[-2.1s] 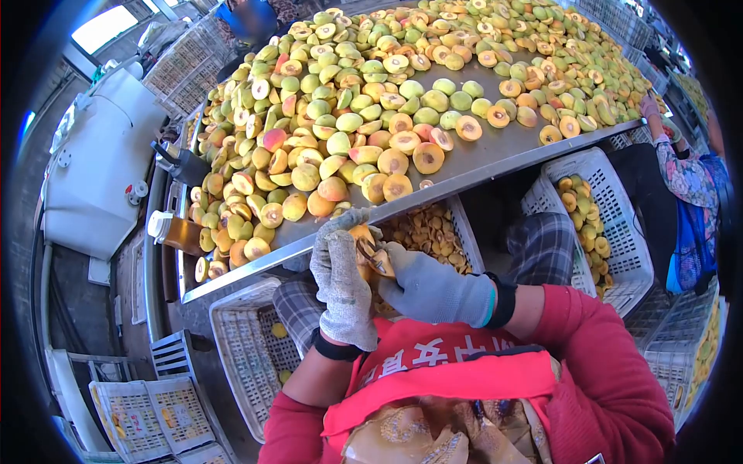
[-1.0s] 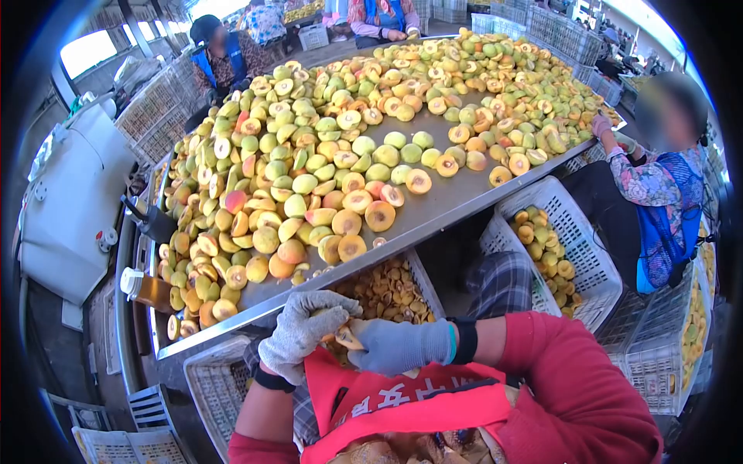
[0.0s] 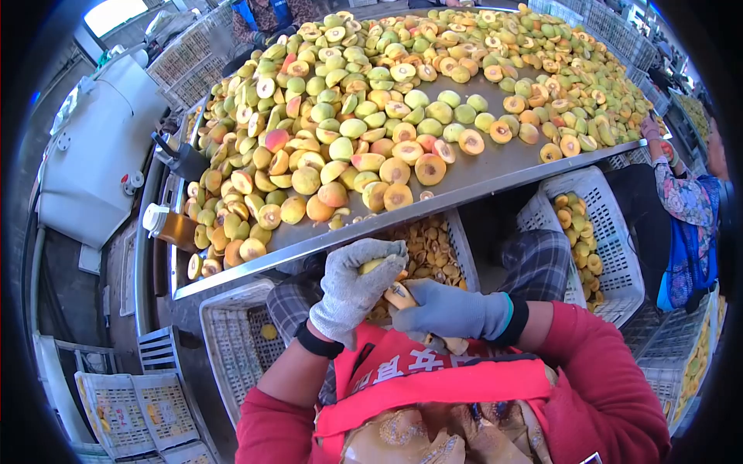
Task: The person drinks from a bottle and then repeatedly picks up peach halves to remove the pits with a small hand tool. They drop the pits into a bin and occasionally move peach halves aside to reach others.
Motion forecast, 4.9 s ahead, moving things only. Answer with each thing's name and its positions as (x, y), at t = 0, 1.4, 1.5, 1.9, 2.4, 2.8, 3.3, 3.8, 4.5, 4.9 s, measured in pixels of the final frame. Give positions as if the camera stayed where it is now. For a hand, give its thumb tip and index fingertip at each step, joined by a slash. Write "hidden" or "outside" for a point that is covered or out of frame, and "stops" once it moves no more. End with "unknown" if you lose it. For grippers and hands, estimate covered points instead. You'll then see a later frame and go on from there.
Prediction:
wooden-handled pitting tool: (401, 297) (422, 265) (425, 264) (420, 254) (400, 254) (391, 261) (389, 280) (397, 283) (446, 259) (433, 267)
peach half: (332, 195) (332, 195) (332, 195) (328, 190) (365, 240) (362, 255) (372, 259) (386, 256) (246, 293) hidden
left hand: (396, 262)/(401, 250) (305, 219)/(292, 197) (333, 207)/(327, 178) (325, 192)/(328, 182) (339, 239)/(349, 213) (343, 254)/(346, 219) (358, 238)/(377, 230) (376, 236)/(390, 229) (229, 274)/(236, 266) (323, 209)/(307, 192)
right hand: (397, 323)/(395, 321) (418, 281)/(429, 286) (422, 282)/(432, 287) (413, 273)/(418, 276) (388, 275)/(399, 257) (380, 283)/(388, 264) (382, 303)/(383, 296) (393, 309)/(406, 314) (448, 277)/(454, 283) (433, 288)/(440, 291)

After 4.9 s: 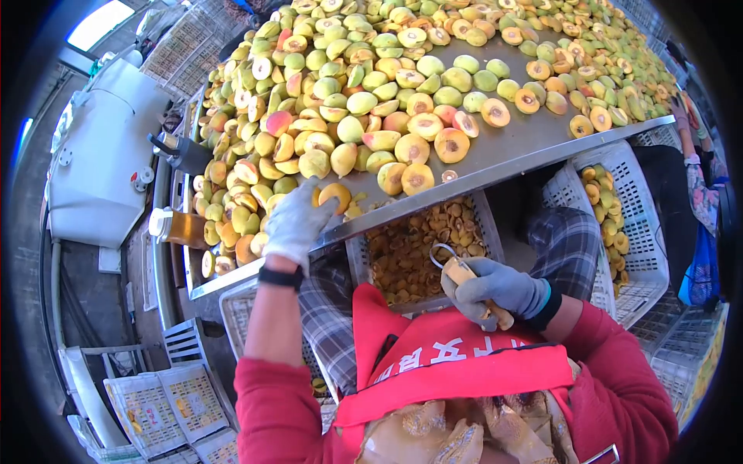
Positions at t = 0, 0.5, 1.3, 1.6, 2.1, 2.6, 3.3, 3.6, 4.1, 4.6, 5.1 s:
wooden-handled pitting tool: (460, 273) (442, 258) (409, 279) (409, 285) (412, 292) (415, 293) (434, 299) (434, 288) (459, 253) (454, 252) (426, 263)
peach half: (334, 197) (331, 221) (376, 267) (384, 265) (397, 266) (401, 265) (419, 273) (423, 255) (294, 273) (294, 304) (295, 332)
peach half: (305, 200) (305, 200) (305, 200) (305, 200) (305, 200) (305, 200) (305, 200) (305, 200) (305, 200) (309, 194) (312, 235)
left hand: (334, 202)/(314, 182) (301, 217)/(329, 200) (351, 273)/(366, 236) (363, 262)/(376, 234) (385, 252)/(396, 241) (404, 252)/(410, 244) (423, 255)/(434, 252) (413, 236)/(428, 233) (270, 261)/(294, 247) (323, 200)/(303, 180) (271, 245)/(312, 211)
right hand: (460, 297)/(467, 300) (434, 287)/(438, 284) (404, 301)/(415, 278) (403, 311)/(404, 285) (410, 315)/(413, 295) (416, 313)/(420, 295) (438, 326)/(444, 326) (436, 315)/(447, 315) (460, 266)/(462, 273) (453, 270)/(451, 274) (418, 285)/(425, 287)

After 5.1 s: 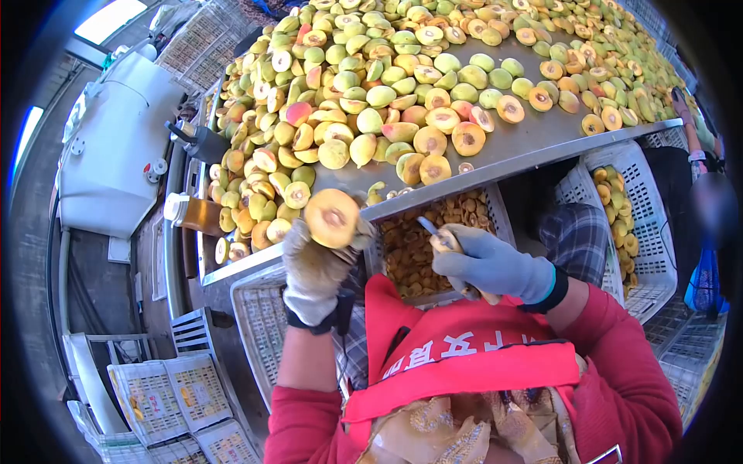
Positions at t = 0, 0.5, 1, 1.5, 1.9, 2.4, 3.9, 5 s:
wooden-handled pitting tool: (446, 244) (432, 257) (427, 275) (438, 286) (432, 274) (431, 268) (438, 278) (442, 282)
peach half: (309, 311) (309, 335) stops
peach half: (332, 218) (401, 249) (405, 268) (411, 273) (407, 250) (424, 247) (422, 246) (437, 252)
left hand: (294, 221)/(334, 192) (368, 247)/(394, 225) (387, 258)/(398, 227) (412, 247)/(426, 241) (417, 238)/(418, 225) (407, 225)/(411, 216) (425, 239)/(429, 224) (425, 229)/(439, 220)
right hand: (438, 265)/(443, 268) (424, 285)/(423, 255) (423, 297)/(423, 273) (437, 316)/(433, 308) (428, 293)/(431, 281) (437, 289)/(439, 263) (435, 301)/(442, 304) (440, 316)/(443, 319)

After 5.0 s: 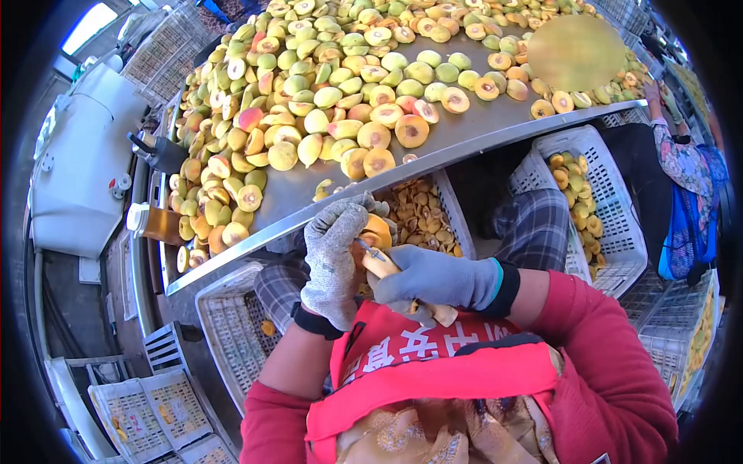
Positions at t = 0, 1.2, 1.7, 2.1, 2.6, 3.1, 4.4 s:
wooden-handled pitting tool: (380, 263) (418, 238) (437, 206) (420, 217) (409, 221) stops
peach half: (354, 164) (354, 164) (344, 159) (370, 206) (378, 215) (396, 205) (385, 207)
left hand: (357, 212)/(372, 203) (253, 209)/(235, 194) (345, 157)/(335, 152) (370, 207)/(363, 190) (356, 197)/(368, 190) (382, 183)/(382, 176) (365, 185)/(377, 178)
right hand: (381, 297)/(385, 301) (410, 217)/(423, 257) (436, 192)/(437, 230) (413, 217)/(415, 242) (402, 233)/(409, 231) (403, 229)/(400, 238) (405, 233)/(401, 231)

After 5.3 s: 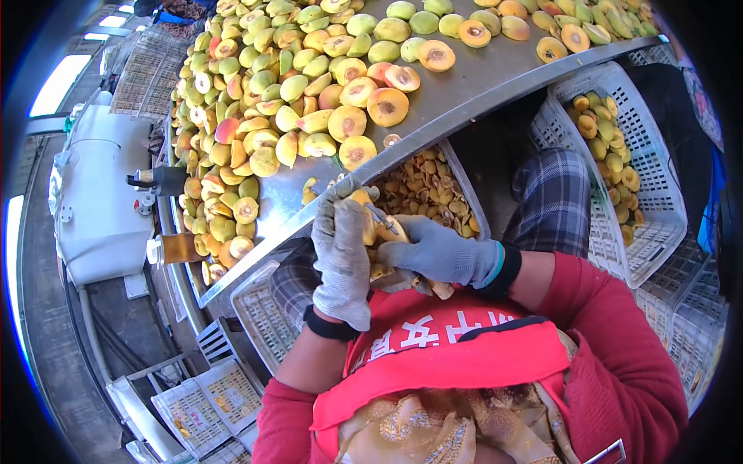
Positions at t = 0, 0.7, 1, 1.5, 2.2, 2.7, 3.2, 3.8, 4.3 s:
wooden-handled pitting tool: (392, 231) (390, 236) (385, 243) (386, 241) (387, 246) (359, 270) (315, 295) (335, 302) (324, 302)
peach half: (362, 218) (326, 242) (339, 247) (350, 240) (356, 237) (320, 277) (283, 282) (297, 289) (295, 285)
left hand: (343, 201)/(352, 182) (283, 232)/(331, 211) (336, 258)/(343, 218) (345, 245)/(346, 207) (356, 229)/(355, 209) (297, 270)/(316, 240) (278, 274)/(274, 251) (304, 291)/(300, 266) (292, 280)/(306, 256)
right hand: (380, 257)/(377, 254) (377, 256)/(382, 242) (383, 262)/(389, 243) (387, 260)/(392, 237) (380, 271)/(381, 256) (358, 298)/(356, 278) (316, 316)/(310, 296) (327, 320)/(330, 305) (329, 330)/(330, 320)

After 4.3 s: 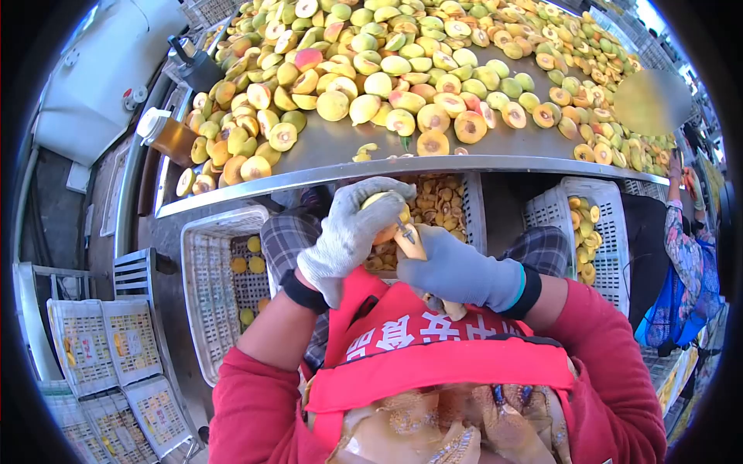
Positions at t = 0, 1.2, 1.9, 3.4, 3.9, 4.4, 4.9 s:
wooden-handled pitting tool: (410, 241) (411, 244) (402, 238) (421, 233) (426, 230) (424, 239) (415, 243)
peach half: (384, 213) (410, 220) (414, 229) (416, 212) (417, 204) (417, 214) (414, 218)
left hand: (398, 203)/(409, 192) (416, 212)/(425, 202) (426, 204)/(431, 203) (425, 186)/(429, 188) (421, 179)/(429, 178) (425, 195)/(432, 194) (409, 189)/(427, 192)
right hand: (405, 271)/(399, 265) (417, 279)/(407, 266) (409, 268)/(407, 258) (416, 263)/(416, 263) (414, 265)/(417, 266) (414, 278)/(424, 278) (402, 278)/(412, 280)

